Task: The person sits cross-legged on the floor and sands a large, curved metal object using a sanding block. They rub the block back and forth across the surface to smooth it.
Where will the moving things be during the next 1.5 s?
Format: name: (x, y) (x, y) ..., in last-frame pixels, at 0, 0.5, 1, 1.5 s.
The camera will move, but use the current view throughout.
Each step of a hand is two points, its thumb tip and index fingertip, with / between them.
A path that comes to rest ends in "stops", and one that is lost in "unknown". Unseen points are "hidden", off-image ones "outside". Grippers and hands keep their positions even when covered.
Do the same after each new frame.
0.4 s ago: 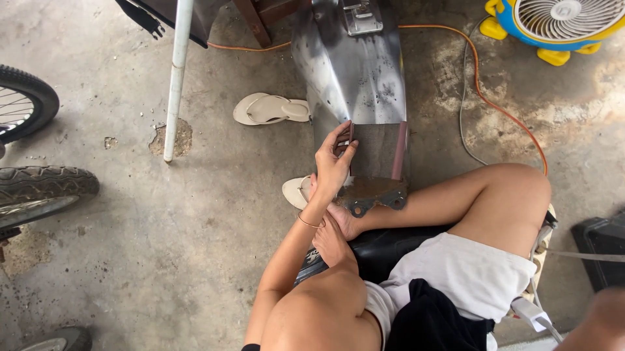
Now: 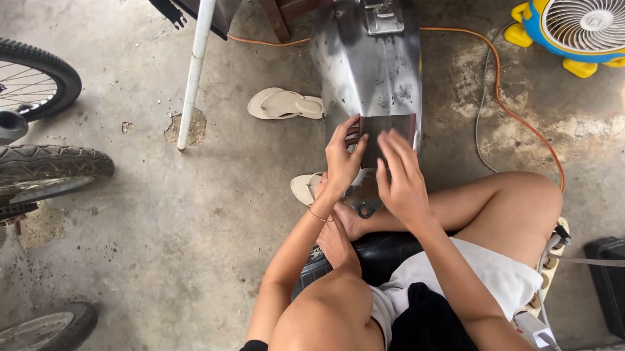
dark sanding block with maroon edges: (386, 139) (397, 129) stops
left hand: (366, 137)/(358, 115) (326, 137)/(320, 124) (315, 161)/(312, 171) (317, 165)/(312, 184)
right hand: (381, 161)/(379, 139) (375, 126)/(384, 98) stops

